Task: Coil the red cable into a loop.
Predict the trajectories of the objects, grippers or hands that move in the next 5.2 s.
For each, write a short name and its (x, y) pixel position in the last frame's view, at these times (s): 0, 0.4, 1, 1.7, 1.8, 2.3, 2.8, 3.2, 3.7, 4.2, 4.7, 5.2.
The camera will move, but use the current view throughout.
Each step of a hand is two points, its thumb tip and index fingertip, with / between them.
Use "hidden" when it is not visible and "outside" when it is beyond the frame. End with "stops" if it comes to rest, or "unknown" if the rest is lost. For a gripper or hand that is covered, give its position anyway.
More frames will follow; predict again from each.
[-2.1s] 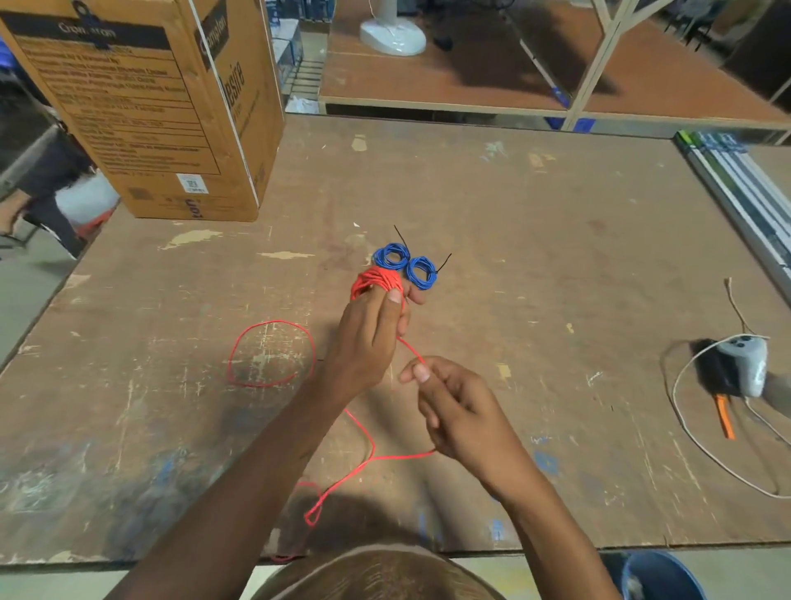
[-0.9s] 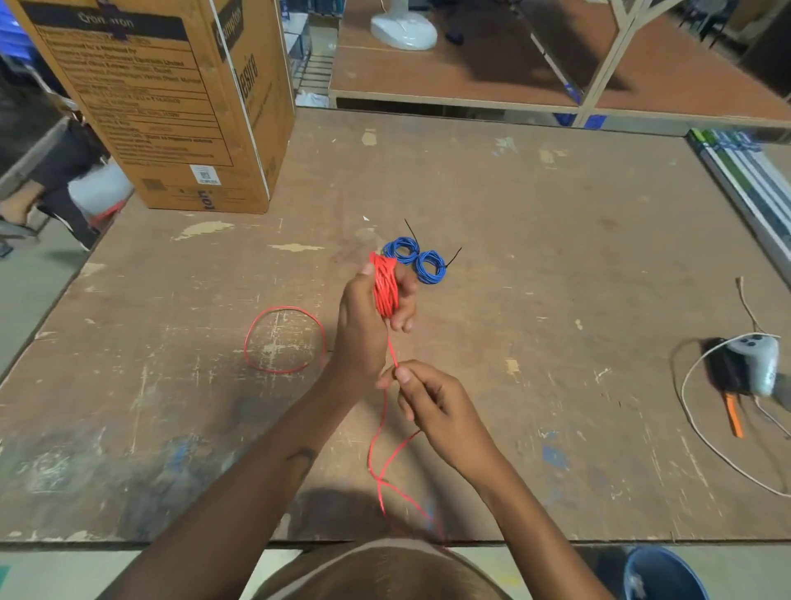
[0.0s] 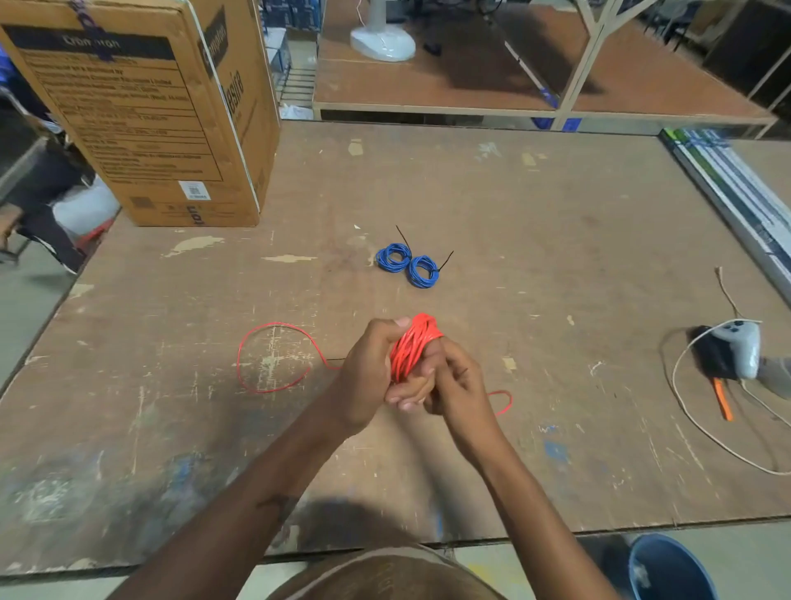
red cable: (414, 344) (399, 300) (420, 350) (382, 288) (382, 289) (433, 374) (406, 321) (382, 267) (413, 366) (423, 312) (389, 312) (425, 383)
left hand: (416, 320)/(434, 371) (392, 274)/(431, 301) (417, 344)/(418, 379) (376, 266)/(408, 289) (379, 270)/(407, 293) (429, 354)/(440, 387) (401, 301)/(428, 338) (394, 267)/(411, 289) (423, 363)/(414, 406) (421, 296)/(437, 338) (401, 307)/(417, 336) (424, 359)/(437, 406)
right hand: (425, 342)/(412, 354) (409, 370)/(395, 389) (478, 290)/(464, 309) (409, 354)/(393, 374) (436, 337)/(416, 352) (471, 244)/(455, 255) (410, 360)/(410, 387) (448, 336)/(430, 350) (526, 229)/(505, 235) (403, 349)/(400, 363) (437, 353)/(419, 371) (474, 262)/(460, 282)

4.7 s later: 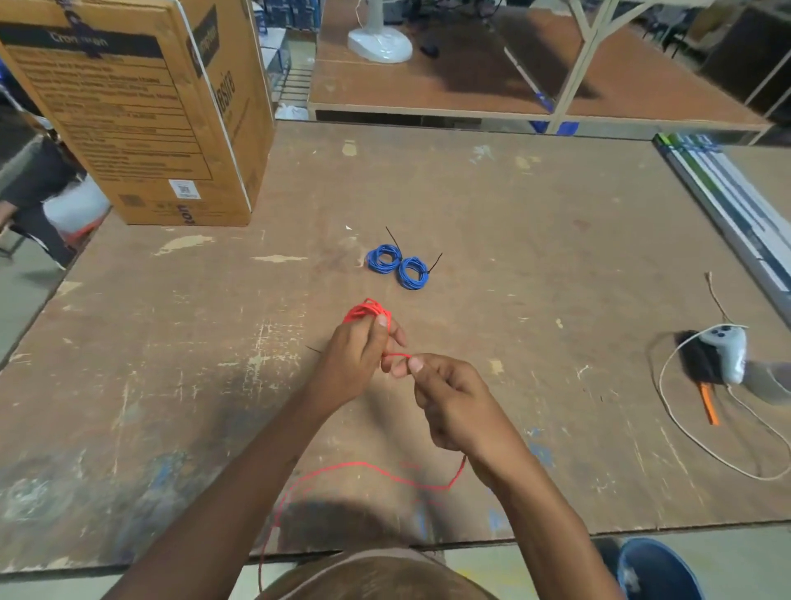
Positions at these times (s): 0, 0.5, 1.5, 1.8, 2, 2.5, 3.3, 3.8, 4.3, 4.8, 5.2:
red cable: (370, 313) (404, 384) (368, 317) (379, 349) (399, 380) (356, 328) (388, 367) (376, 342) (380, 362) (424, 372) (433, 365)
left hand: (382, 308)/(399, 337) (403, 360)/(415, 408) (365, 296)/(403, 319) (389, 357)/(383, 339) (403, 354)/(416, 404) (344, 306)/(389, 321) (391, 342)/(390, 376) (390, 317)/(363, 352) (404, 328)/(413, 397) (396, 335)/(414, 349) (454, 378)/(438, 390)
right hand: (417, 355)/(397, 372) (457, 264)/(442, 284) (390, 383)/(380, 394) (447, 353)/(430, 369) (437, 315)/(430, 320) (383, 370)/(375, 368) (405, 336)/(402, 334) (404, 348)/(400, 302) (409, 361)/(392, 323) (406, 364)/(398, 340) (430, 365)/(411, 342)

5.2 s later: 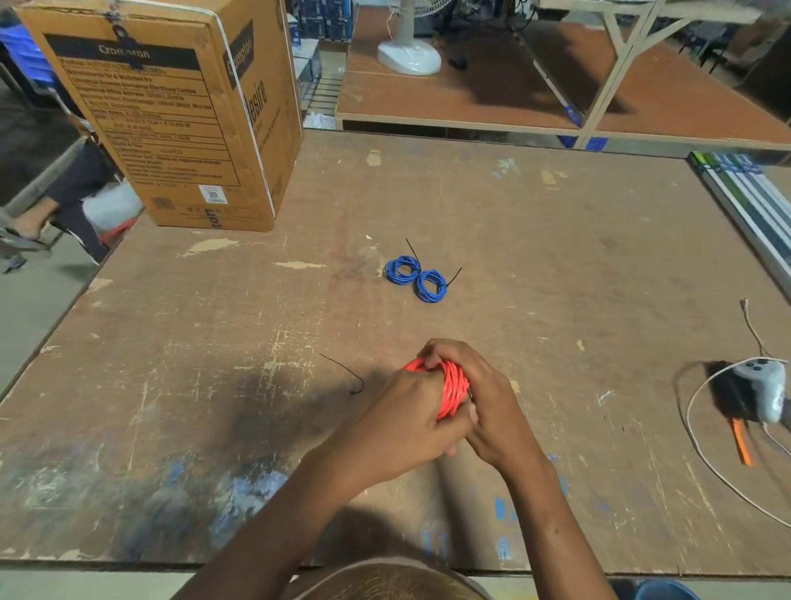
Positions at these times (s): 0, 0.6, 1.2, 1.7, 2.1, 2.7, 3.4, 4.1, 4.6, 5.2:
red cable: (447, 386) (404, 382) (431, 356) (415, 367) (394, 374) (367, 365) (345, 359) (318, 381) (315, 372) (319, 353)
black zip tie: (347, 369) (347, 369) (347, 369) (347, 369) (347, 369) hidden hidden (311, 350) (326, 337) (288, 350)
left hand: (469, 402)/(452, 413) (427, 372)/(405, 386) (451, 376)/(428, 340) (426, 366)/(429, 361) (385, 321)/(392, 365) (360, 314)/(373, 357) (347, 319)/(348, 343) (316, 352)/(314, 371) (308, 339)/(309, 360) (316, 330)/(307, 364)
right hand: (445, 385)/(427, 362) (410, 364)/(393, 346) (449, 341)/(441, 339) (424, 347)/(438, 356) (397, 349)/(398, 356) (378, 354)/(377, 342) (362, 347)/(363, 339) (353, 376)/(351, 374) (354, 365)/(353, 371) (334, 366)/(343, 370)

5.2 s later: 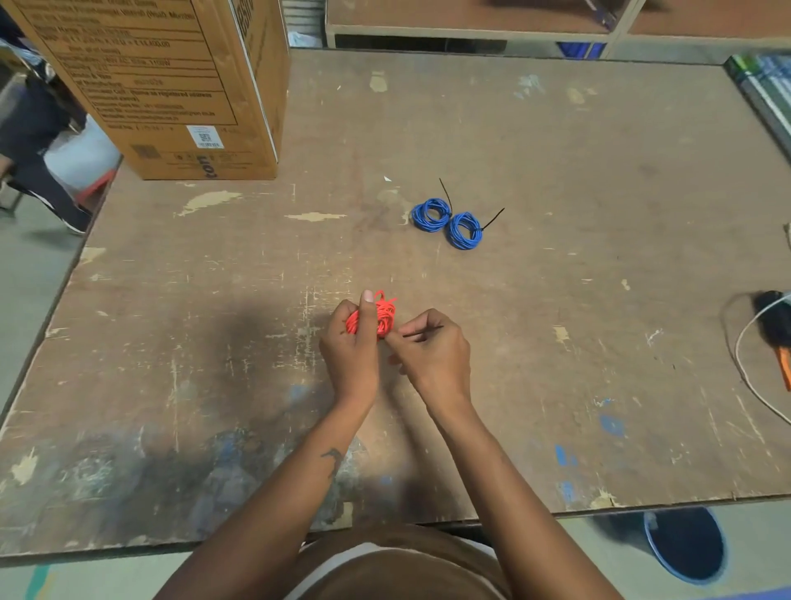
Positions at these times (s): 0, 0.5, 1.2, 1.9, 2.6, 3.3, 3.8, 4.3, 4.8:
red cable: (373, 318) (393, 331) (419, 324) (427, 313) (431, 305) (441, 329) (441, 323) (448, 320) (453, 320)
black zip tie: (402, 334) (424, 335) (416, 331) (420, 314) (418, 317) (466, 297) (468, 296) (477, 292) (480, 291)
left hand: (366, 293)/(362, 331) (398, 305)/(387, 344) (408, 311)/(406, 338) (411, 300)/(413, 299) (406, 291)/(422, 288) (431, 295)/(446, 294) (454, 295)/(465, 283) (457, 293)/(469, 284) (466, 294)/(474, 290)
right hand: (390, 331)/(401, 334) (416, 332)/(431, 335) (417, 341)/(430, 337) (433, 327)/(445, 324) (437, 339)/(429, 321) (467, 305)/(460, 305) (475, 296)/(475, 314) (480, 293)/(480, 307) (488, 286)/(484, 300)

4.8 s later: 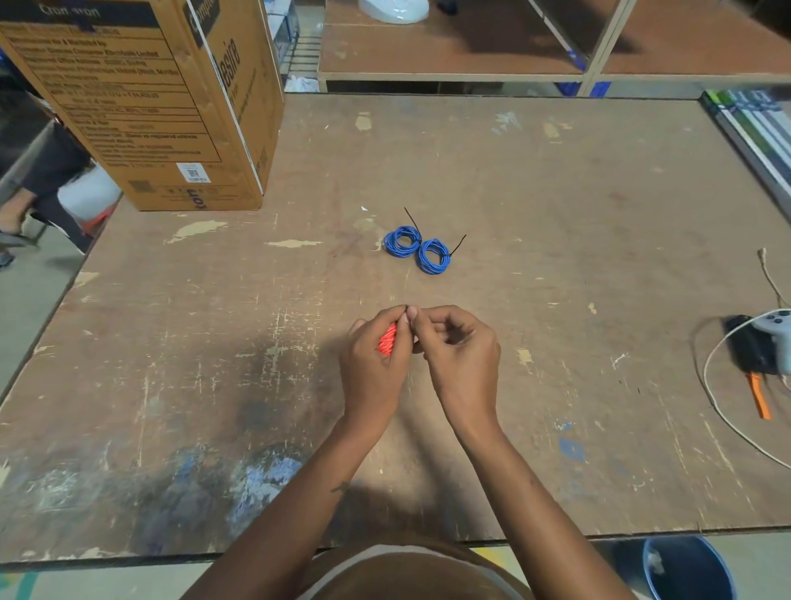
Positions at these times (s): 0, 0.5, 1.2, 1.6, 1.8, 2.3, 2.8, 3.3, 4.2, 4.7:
red cable: (389, 339) (406, 360) (413, 380) (406, 373) (406, 377) (403, 361) (407, 297) (399, 273) (394, 301) (387, 378)
black zip tie: (407, 310) (421, 336) (419, 342) (407, 323) (411, 328) (405, 310) (407, 262) (393, 286) (400, 320) (399, 405)
coiled blue cable: (402, 241) (402, 241) (402, 241) (402, 241) (402, 241) (402, 241) (402, 241) (402, 241) (388, 267) (378, 338)
coiled blue cable: (433, 256) (433, 256) (433, 256) (433, 256) (433, 256) (433, 256) (433, 256) (433, 256) (421, 273) (416, 343)
left hand: (402, 314)/(410, 310) (414, 327)/(428, 328) (409, 333)/(428, 352) (408, 333)/(402, 345) (408, 340)/(393, 349) (401, 321)/(388, 334) (390, 252)/(386, 257) (395, 273)/(390, 274) (393, 295)/(388, 274) (394, 373)/(381, 345)
right hand: (418, 306)/(414, 319) (422, 315)/(419, 319) (426, 302)/(425, 307) (402, 316)/(401, 321) (404, 314)/(413, 321) (406, 311)/(398, 322) (403, 286)/(405, 279) (403, 299)/(394, 295) (405, 289)/(405, 266) (401, 364)/(406, 341)

